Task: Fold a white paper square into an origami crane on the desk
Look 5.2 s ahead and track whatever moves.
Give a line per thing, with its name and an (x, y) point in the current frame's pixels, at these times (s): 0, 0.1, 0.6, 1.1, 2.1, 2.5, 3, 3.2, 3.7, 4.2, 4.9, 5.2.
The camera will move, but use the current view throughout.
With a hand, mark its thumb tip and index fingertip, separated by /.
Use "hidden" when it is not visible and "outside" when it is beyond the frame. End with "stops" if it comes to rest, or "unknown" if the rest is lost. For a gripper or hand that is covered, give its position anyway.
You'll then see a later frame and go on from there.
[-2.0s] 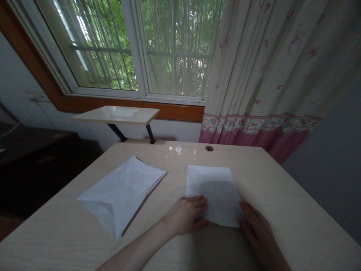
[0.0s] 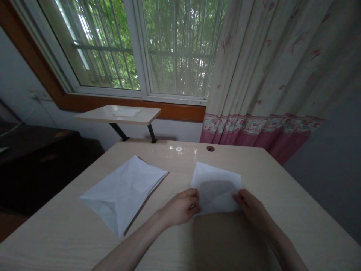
white paper square: (217, 190) (216, 190) (215, 189) (214, 188) (215, 188) (213, 189) (213, 189) (213, 189) (210, 191) (211, 183) (212, 183) (210, 188)
left hand: (200, 210)/(197, 213) (200, 209)/(197, 211) (200, 211)/(211, 207) (206, 222)/(213, 214) (209, 221)/(216, 216) (200, 222)/(209, 216) (189, 226)/(196, 219) (185, 226)/(189, 222) (191, 228)/(193, 211) (197, 222)/(200, 190) (200, 190)/(195, 199) (195, 182)/(187, 175)
right hand: (234, 195)/(240, 203) (233, 195)/(239, 202) (230, 190)/(233, 196) (228, 191)/(230, 193) (227, 190)/(227, 192) (227, 191)/(227, 192) (227, 190)/(227, 192) (227, 190)/(227, 192) (226, 188)/(229, 192) (230, 178)/(231, 184) (236, 178)/(234, 180) (233, 177)/(232, 180)

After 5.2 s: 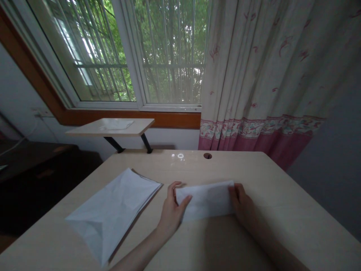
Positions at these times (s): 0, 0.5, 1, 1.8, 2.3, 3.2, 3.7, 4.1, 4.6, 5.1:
left hand: (189, 196)/(182, 187) (195, 208)/(202, 192) (200, 213)/(205, 200) (199, 219)/(204, 199) (194, 221)/(204, 200) (183, 221)/(202, 203) (176, 220)/(198, 201) (174, 220)/(196, 198) (181, 206)/(195, 196) (196, 222)/(192, 184)
right hand: (232, 187)/(231, 191) (225, 197)/(218, 188) (214, 211)/(208, 195) (214, 216)/(208, 196) (219, 218)/(208, 197) (234, 219)/(213, 196) (239, 217)/(218, 194) (241, 214)/(220, 191) (235, 200)/(219, 192) (220, 212)/(218, 185)

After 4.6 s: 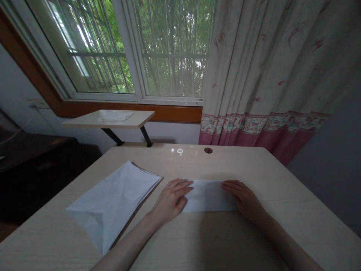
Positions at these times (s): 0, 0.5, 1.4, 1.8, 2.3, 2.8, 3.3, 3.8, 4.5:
white paper square: (206, 196) (205, 195) (206, 195) (207, 197) (207, 195) (207, 191) (206, 196) (205, 210) (207, 210)
left hand: (181, 199)/(195, 189) (196, 214)/(192, 178) (195, 204)/(195, 179) (189, 194)/(194, 182) (183, 185)/(186, 176) (175, 181)/(175, 164) (185, 187)/(192, 189) (200, 215)/(199, 191) (205, 232)/(202, 196)
right hand: (235, 194)/(219, 186) (220, 205)/(218, 179) (220, 200)/(219, 179) (228, 188)/(223, 176) (232, 186)/(227, 175) (241, 186)/(235, 175) (232, 190)/(225, 195) (216, 212)/(209, 195) (214, 207)/(205, 193)

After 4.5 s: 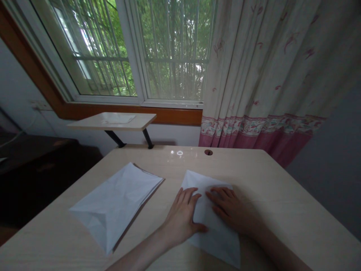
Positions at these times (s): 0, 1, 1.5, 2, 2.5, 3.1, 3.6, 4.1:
white paper square: (208, 211) (202, 206) (203, 205) (202, 206) (202, 205) (203, 203) (202, 192) (204, 193)
left hand: (206, 233)/(203, 196) (185, 195)/(196, 193) (191, 238)/(198, 199) (183, 262)/(198, 200) (186, 255)/(198, 200) (195, 242)/(204, 198) (195, 215)/(198, 189) (186, 198)/(193, 189)
right hand: (215, 208)/(206, 194) (219, 221)/(209, 202) (227, 247)/(211, 197) (224, 242)/(210, 198) (225, 241)/(211, 198) (222, 224)/(212, 197) (239, 216)/(221, 196) (232, 193)/(228, 190)

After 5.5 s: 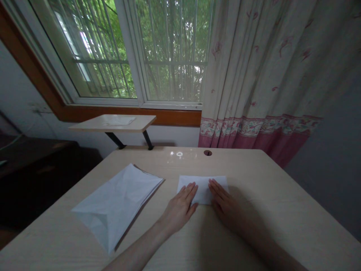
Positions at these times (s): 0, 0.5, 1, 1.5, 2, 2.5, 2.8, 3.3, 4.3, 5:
white paper square: (203, 190) (202, 195) (202, 196) (202, 196) (202, 196) (202, 196) (203, 198) (202, 197) (211, 194) (210, 204)
left hand: (196, 204)/(199, 187) (200, 208)/(200, 194) (199, 209)/(199, 192) (188, 212)/(198, 193) (178, 213)/(195, 191) (174, 209)/(190, 186) (178, 198)/(188, 184) (192, 209)/(189, 184) (184, 193)/(190, 183) (183, 200)/(194, 193)
right hand: (218, 201)/(210, 185) (213, 207)/(206, 191) (215, 208)/(206, 191) (226, 210)/(210, 191) (233, 211)/(213, 189) (235, 210)/(215, 188) (233, 201)/(217, 187) (220, 200)/(220, 179) (234, 195)/(238, 173) (236, 211)/(232, 199)

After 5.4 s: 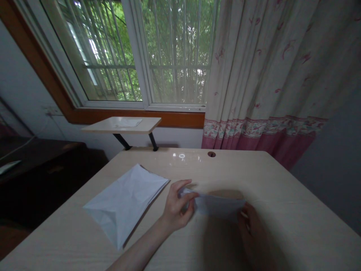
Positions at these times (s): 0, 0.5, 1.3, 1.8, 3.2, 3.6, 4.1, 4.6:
left hand: (190, 199)/(197, 196) (192, 196)/(195, 197) (196, 204)/(202, 195) (197, 203)/(203, 195) (193, 215)/(194, 178) (193, 211)/(194, 178) (202, 216)/(198, 179) (201, 207)/(198, 183)
right hand: (241, 213)/(238, 204) (242, 213)/(238, 207) (243, 212)/(239, 206) (241, 214)/(236, 207) (242, 208)/(238, 201) (239, 205)/(236, 203) (238, 211)/(240, 197) (235, 214)/(237, 197)

